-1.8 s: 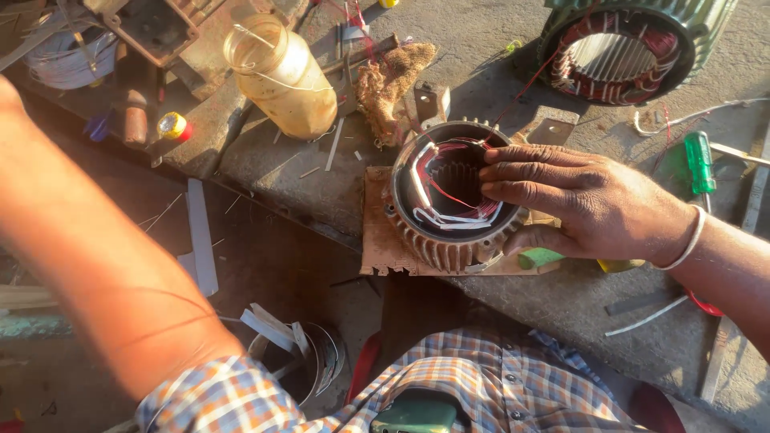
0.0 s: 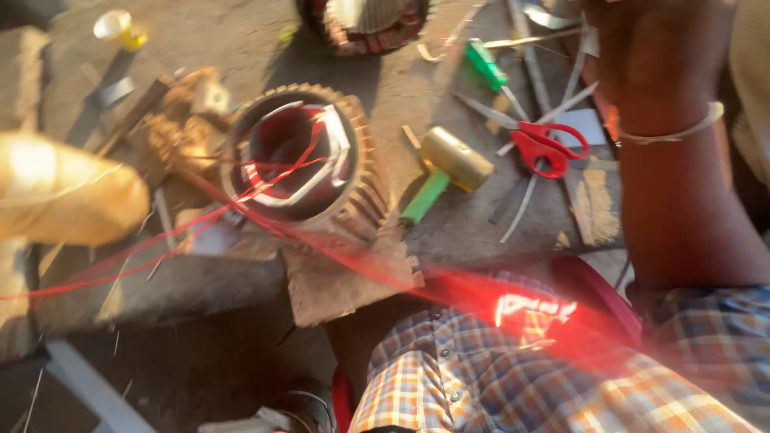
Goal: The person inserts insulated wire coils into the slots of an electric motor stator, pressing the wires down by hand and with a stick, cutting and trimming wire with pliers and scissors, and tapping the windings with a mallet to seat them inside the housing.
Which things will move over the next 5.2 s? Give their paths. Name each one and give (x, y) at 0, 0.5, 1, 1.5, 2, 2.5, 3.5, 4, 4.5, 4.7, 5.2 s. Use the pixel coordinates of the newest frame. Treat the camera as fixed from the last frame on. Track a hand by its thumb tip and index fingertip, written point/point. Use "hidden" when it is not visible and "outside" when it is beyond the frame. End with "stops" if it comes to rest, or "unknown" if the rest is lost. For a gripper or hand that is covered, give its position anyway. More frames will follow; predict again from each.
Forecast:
long white insulation sleeve: (544, 162) (583, 86) (493, 128) (389, 177) (368, 315) (340, 221) (137, 414) (195, 351) (159, 374) (142, 374) (161, 368)
left hand: (305, 329)/(282, 302) (440, 342)/(414, 325) (472, 327)/(429, 321) (483, 323)/(540, 302) (309, 359)/(308, 339) (299, 279)/(294, 224) (283, 232)/(270, 189) (377, 226)/(354, 199) (281, 175)/(280, 109) (306, 198)/(317, 141) (299, 197)/(286, 220)
right hand: outside (573, 91)/(597, 92) (599, 66)/(580, 57) (545, 315)/(509, 302) (463, 224)/(446, 213) (436, 183)/(405, 162) (353, 137)/(341, 127) (354, 148)/(337, 143) (357, 142)/(325, 142) (356, 129)/(332, 128) (357, 137)/(330, 141)

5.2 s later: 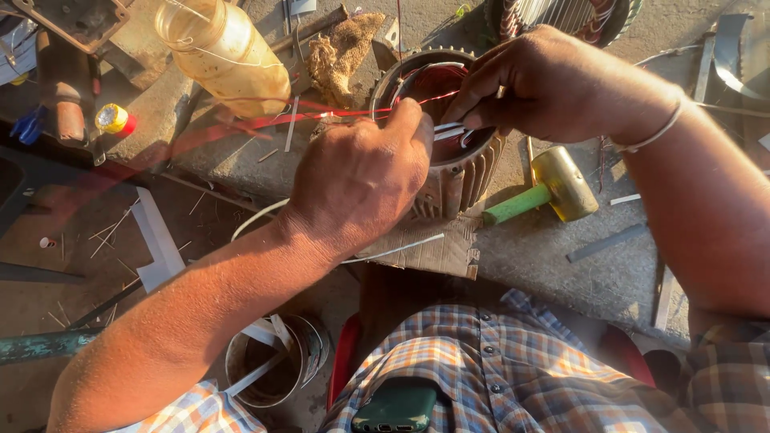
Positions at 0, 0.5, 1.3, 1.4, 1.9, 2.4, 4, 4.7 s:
red-handled scissors: (671, 157) (671, 157) (671, 157) (671, 157) (671, 157) (671, 157) outside (648, 261)
long white insulation sleeve: (253, 219) (264, 275) (360, 182) (359, 183) (357, 184) (389, 180) hidden (713, 174)
red copper lead wire: (289, 118) (245, 206) (268, 250) (266, 249) (257, 245) hidden hidden hidden
left hand: (407, 146)/(388, 159) (362, 174)/(374, 144) (370, 188)/(365, 176) (370, 192)/(365, 178) (368, 191)/(366, 175) (360, 227)/(346, 222) outside (582, 215)/(585, 211)
right hand: (476, 121)/(452, 114) (463, 126)/(440, 117) (420, 140)/(427, 125) (419, 139)/(434, 126) (413, 137)/(435, 130) (762, 151)/outside outside (657, 319)/(571, 293)

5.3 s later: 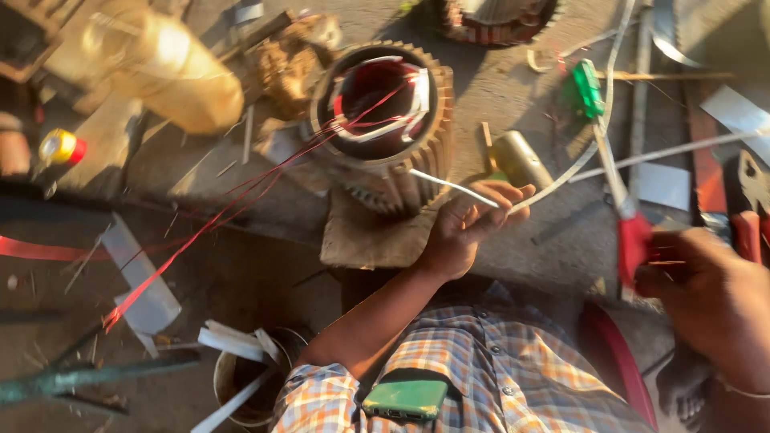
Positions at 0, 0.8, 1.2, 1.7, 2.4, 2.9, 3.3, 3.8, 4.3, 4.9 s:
long white insulation sleeve: (598, 132) (616, 90) stops
short white sleeve piece: (455, 188) (314, 347) (101, 341) (75, 319) (115, 324) (94, 318) (74, 331) (88, 333) (80, 392) (129, 380)
red copper lead wire: hidden (247, 209) (104, 256) (150, 285) (161, 273) (152, 279) (150, 281) (156, 284) (178, 288) (223, 255)
left hand: (504, 211)/(508, 206) (368, 285)/(363, 281) (226, 289)/(230, 284) (164, 279)/(164, 261) (174, 272)/(180, 259) (155, 288)/(161, 268) (147, 288)/(154, 274) (164, 283)/(171, 268) (170, 307)/(167, 304) (221, 273)/(205, 267)
right hand: (641, 273)/(645, 243) (355, 132)/(355, 122) (140, 240)/(145, 248) (171, 282)/(164, 279) (185, 264)/(168, 265) (166, 275)/(159, 273) (172, 275)/(163, 274) (174, 279)/(171, 277) (217, 273)/(200, 264) (247, 257)/(240, 239)

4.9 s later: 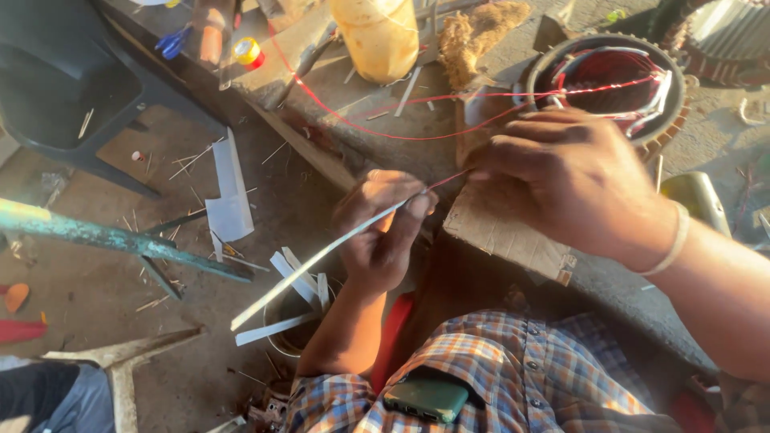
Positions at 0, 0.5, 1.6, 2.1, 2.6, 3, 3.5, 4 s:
short white sleeve piece: (325, 253) (402, 163) (472, 138) (523, 117) (546, 126) (568, 135) (593, 146) (625, 125)
red copper lead wire: (448, 179) (486, 154) (333, 213) (383, 165) (318, 105) (279, 153) (277, 107) hidden
left hand: (423, 197)/(417, 185) (480, 158)/(485, 148) (540, 122)/(544, 107) (557, 119)/(569, 108) (539, 131)/(552, 123) (528, 140)/(543, 132) (507, 157)/(524, 150) (588, 210)/(593, 209)
right hand: (467, 189)/(471, 170) (516, 163)/(513, 149) (606, 139)/(609, 101) (610, 155)/(621, 47) (548, 150)/(589, 117) (529, 174)/(504, 132) (444, 247)/(445, 221) unknown

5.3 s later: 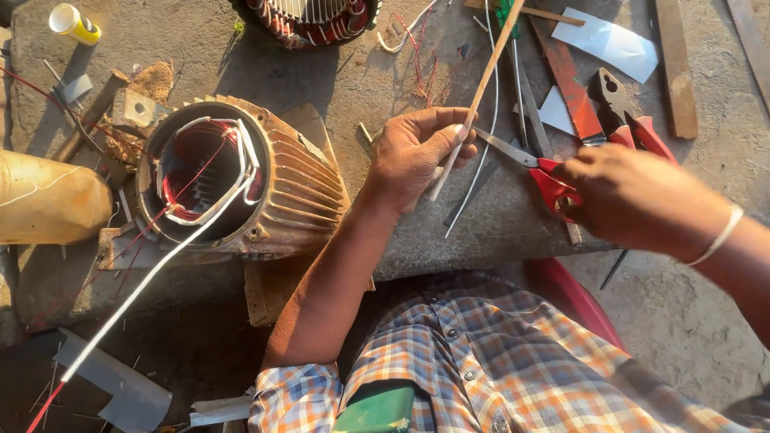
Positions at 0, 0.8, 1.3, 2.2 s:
red-handled scissors: (544, 171) (528, 217) (508, 202) (497, 193)
straight white sleeve length: (479, 96) (512, 107) (532, 127) (488, 147)
left hand: (462, 124)/(473, 115) (456, 152)/(457, 133) (465, 176)/(459, 151) (383, 259)/(386, 241)
right hand: (567, 196)/(558, 169) (553, 259)/(527, 241) (523, 252)/(510, 234) outside

